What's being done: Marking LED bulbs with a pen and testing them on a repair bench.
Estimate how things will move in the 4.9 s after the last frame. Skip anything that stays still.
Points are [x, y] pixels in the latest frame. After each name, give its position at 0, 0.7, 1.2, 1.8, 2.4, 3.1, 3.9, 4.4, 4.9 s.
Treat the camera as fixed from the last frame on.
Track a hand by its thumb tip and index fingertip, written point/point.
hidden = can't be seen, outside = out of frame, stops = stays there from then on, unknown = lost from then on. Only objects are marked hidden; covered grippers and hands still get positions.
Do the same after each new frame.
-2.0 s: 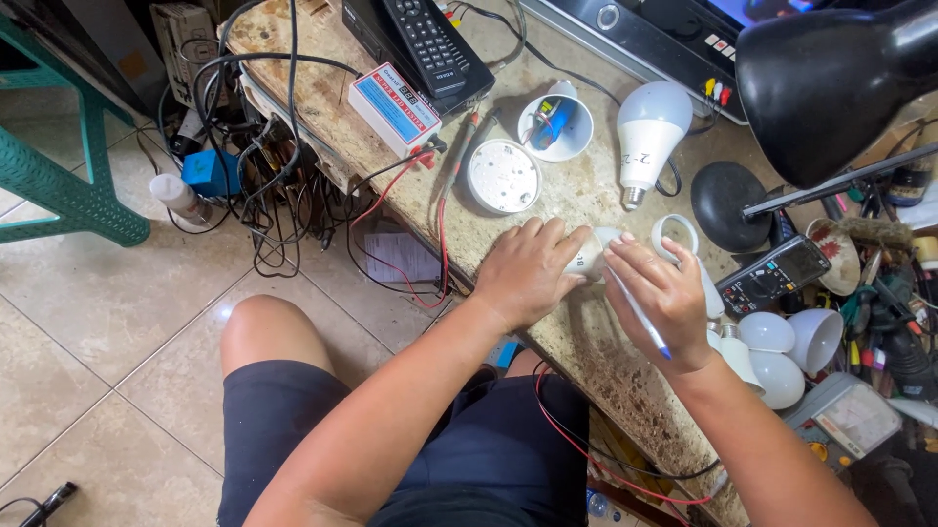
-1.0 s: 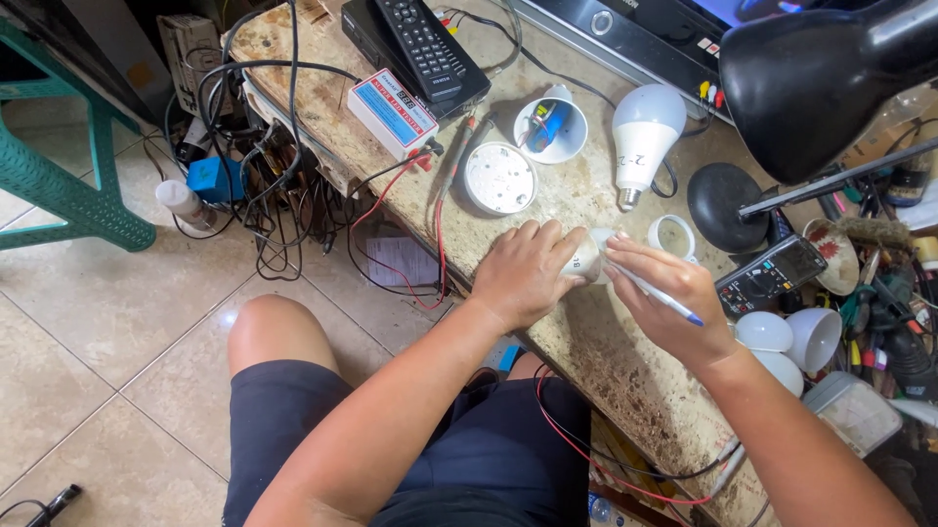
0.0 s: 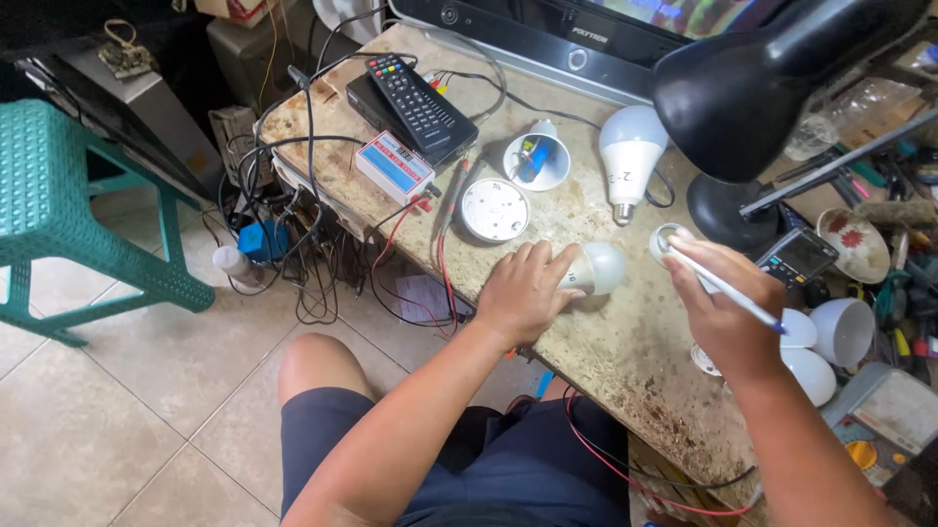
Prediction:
small white LED bulb: [589, 271] [582, 298] [567, 289] [565, 285] [568, 290] [567, 288] [565, 255] [565, 251] [574, 249]
white pen-like tool with blue end: [725, 288] [643, 274] [643, 274] [643, 274] [643, 274] [643, 274] [643, 274] [644, 266] [705, 261]
left hand: [580, 293]/[573, 247] [548, 319]/[550, 288] [546, 300]/[545, 273] [552, 286]/[548, 266] [563, 286]/[554, 267] [559, 291]/[553, 263] [536, 261]/[553, 223] [575, 282]/[553, 223] [594, 281]/[558, 220]
right hand: [662, 265]/[659, 249] [562, 309]/[589, 271] [551, 300]/[553, 273] [547, 301]/[554, 269] [544, 316]/[564, 267] [549, 318]/[569, 253] [633, 270]/[650, 256] [630, 286]/[622, 279] [668, 245]/[670, 238]

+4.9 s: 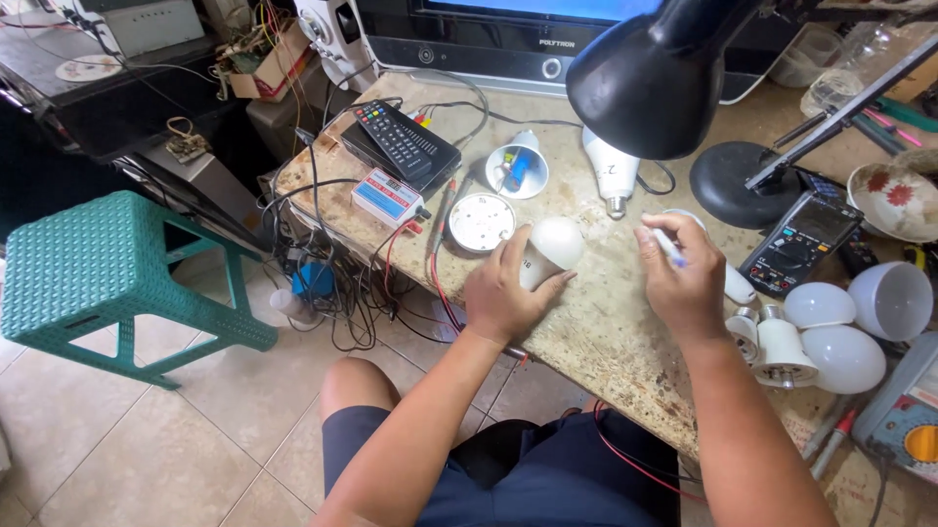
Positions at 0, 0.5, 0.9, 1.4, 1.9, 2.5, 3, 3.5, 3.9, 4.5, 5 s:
small white LED bulb: [548, 250] [552, 259] [557, 264] [560, 272] stops
white pen-like tool with blue end: [664, 243] [624, 273] [626, 262] [604, 281] [604, 279] [607, 273] [620, 264] [594, 275] [594, 294] [609, 277] [611, 271]
left hand: [572, 279]/[529, 225] [572, 287]/[538, 231] [568, 294]/[544, 238] [564, 300]/[552, 245] [565, 301]/[554, 245] [561, 302]/[563, 249] [556, 303]/[564, 253] [557, 304]/[564, 253] [560, 303]/[564, 249] [558, 299]/[561, 250] [551, 296]/[559, 251]
right hand: [642, 233]/[643, 225] [587, 259]/[593, 252] [590, 253]/[595, 244] [569, 269]/[574, 268] [571, 269]/[576, 270] [571, 274]/[578, 276] [581, 276]/[583, 276] [563, 276]/[568, 278] [566, 278]/[572, 280] [579, 275]/[582, 275] [575, 269]/[579, 267]

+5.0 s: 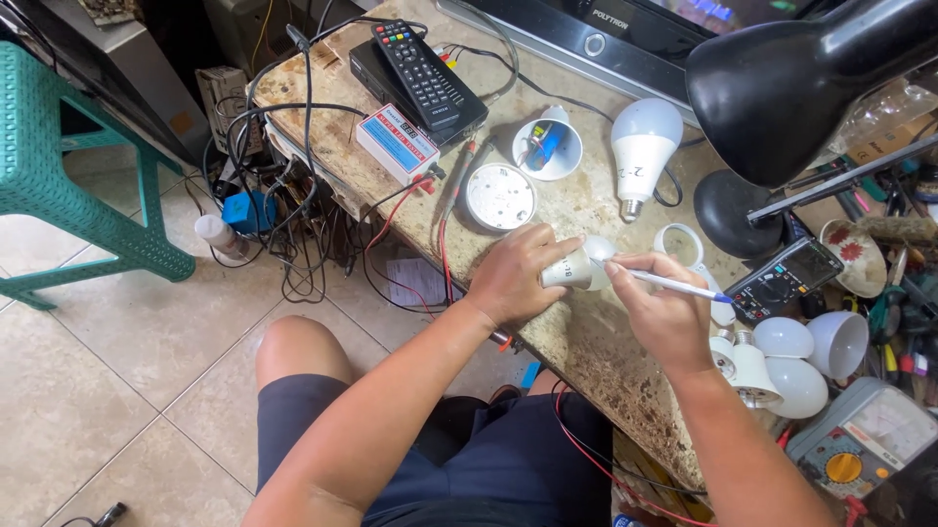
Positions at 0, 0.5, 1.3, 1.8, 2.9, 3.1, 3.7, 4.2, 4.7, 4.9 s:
white pen-like tool with blue end: [668, 283] [660, 287] [648, 294] [636, 291] [648, 304] [642, 311] [630, 320] [634, 308] stops
left hand: [559, 287]/[581, 243] [557, 285]/[581, 245] [562, 289]/[577, 241] [565, 291]/[583, 240] [567, 288]/[589, 242] [561, 291]/[583, 246] [573, 292]/[582, 238] [552, 247]/[530, 166] unknown
right hand: [607, 267]/[609, 266] [605, 272]/[609, 274] [595, 274]/[596, 272] [601, 287]/[603, 270] [610, 286]/[614, 275] [602, 290]/[603, 283] stops

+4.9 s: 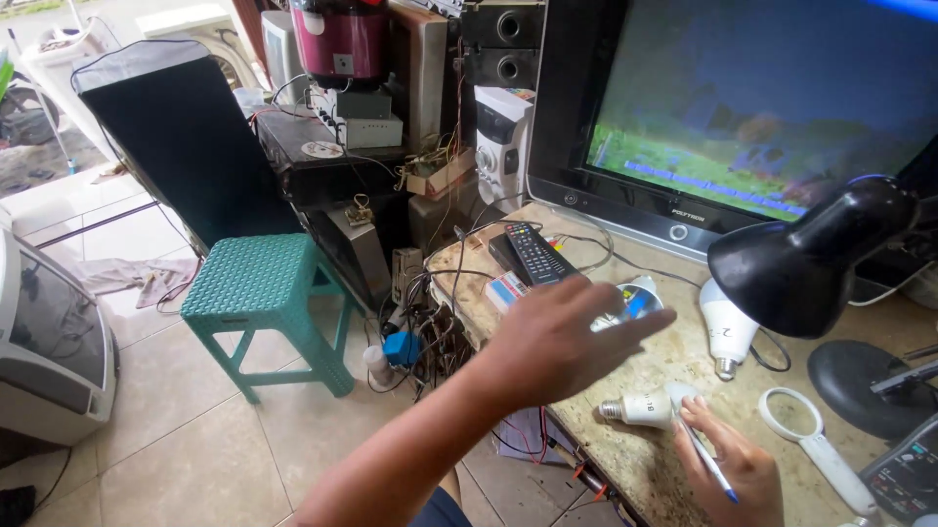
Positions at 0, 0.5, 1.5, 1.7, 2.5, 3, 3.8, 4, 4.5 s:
small white LED bulb: [651, 408] [658, 410] [666, 412] [667, 411] [665, 410] [659, 407] [666, 419] [668, 420] [663, 412]
white pen-like tool with blue end: [705, 455] [718, 459] [731, 437] [726, 437] [715, 439] [708, 429] [721, 436] stops
left hand: [623, 337]/[646, 309] [649, 441]/[664, 391] [653, 434]/[674, 390] [652, 432]/[673, 390] [653, 434]/[671, 388] [650, 434]/[666, 386] [657, 443]/[675, 396] [657, 444]/[678, 397] [654, 434]/[672, 392]
right hand: [676, 436]/[682, 411] [680, 429]/[682, 414] [708, 427]/[708, 415] [702, 429]/[704, 416] [691, 430]/[690, 411] [687, 414]/[689, 402] [703, 426]/[710, 414] [709, 427]/[715, 418] [703, 427]/[707, 408]

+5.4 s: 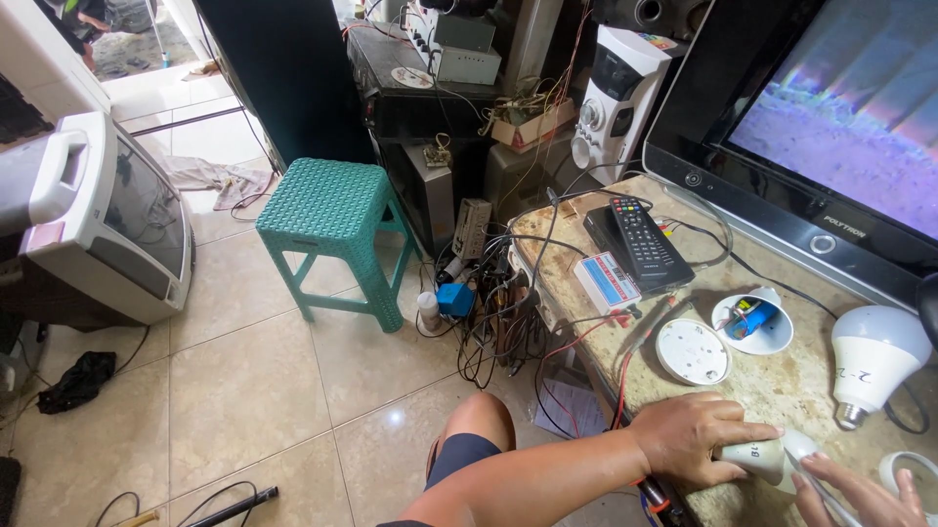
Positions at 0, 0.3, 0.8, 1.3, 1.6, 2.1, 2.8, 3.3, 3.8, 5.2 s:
small white LED bulb: [764, 457] [765, 462] [762, 459] [768, 460] [768, 464] [768, 463] [754, 436] [758, 438] [767, 445] [755, 435]
white pen-like tool with blue end: [831, 501] [821, 492] [818, 491] [828, 489] [822, 497] [828, 499] [837, 508] [849, 510] [857, 515] [829, 511]
left hand: [740, 473]/[779, 431] [747, 480]/[787, 436] [741, 480]/[785, 438] [745, 476]/[791, 436] [745, 479]/[793, 440] [745, 476]/[791, 440] [732, 461]/[770, 415] [732, 462]/[767, 421] [739, 466]/[775, 425] [733, 463]/[770, 418]
right hand: [800, 480]/[809, 459] [799, 482]/[802, 463] [792, 468]/[796, 451] [804, 482]/[797, 458] [802, 483]/[802, 464] [802, 487]/[799, 461] [793, 459]/[788, 441] [796, 458]/[794, 453] [798, 471]/[792, 453] [786, 452]/[783, 442]

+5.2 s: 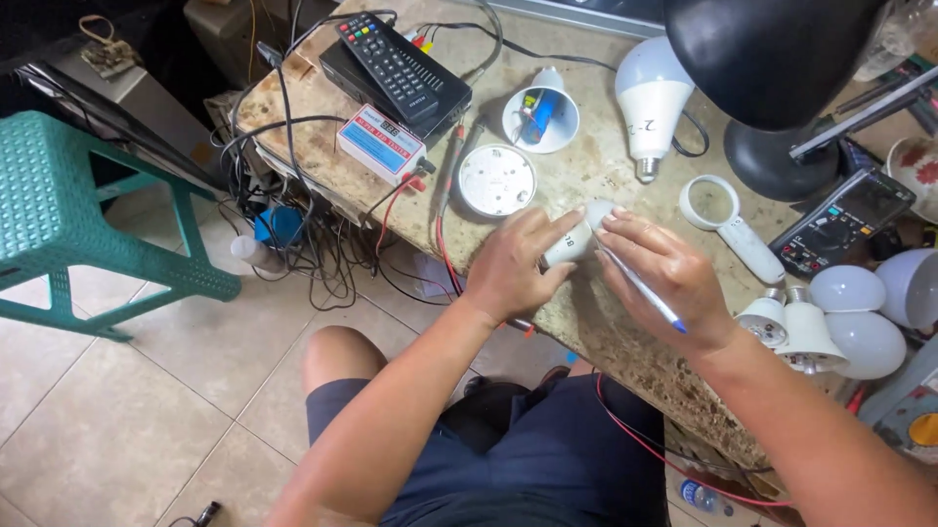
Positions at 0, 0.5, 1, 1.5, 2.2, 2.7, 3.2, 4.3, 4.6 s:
white pen-like tool with blue end: [642, 288] [632, 286] [635, 279] [640, 271] [651, 265] [654, 266] [662, 265] [637, 249] [636, 251]
left hand: [568, 272]/[582, 217] [569, 266]/[580, 209] [570, 262]/[579, 206] [572, 262]/[577, 204] [572, 261]/[576, 207] [571, 262]/[577, 206] [580, 263]/[577, 206] [581, 255]/[582, 197] [578, 255]/[579, 197]
right hand: [597, 252]/[593, 244] [592, 259]/[594, 243] [595, 254]/[592, 240] [600, 246]/[596, 237] [600, 243]/[606, 238] [602, 246]/[606, 239] [614, 251]/[608, 233] [596, 232]/[599, 218] [589, 238]/[598, 219]

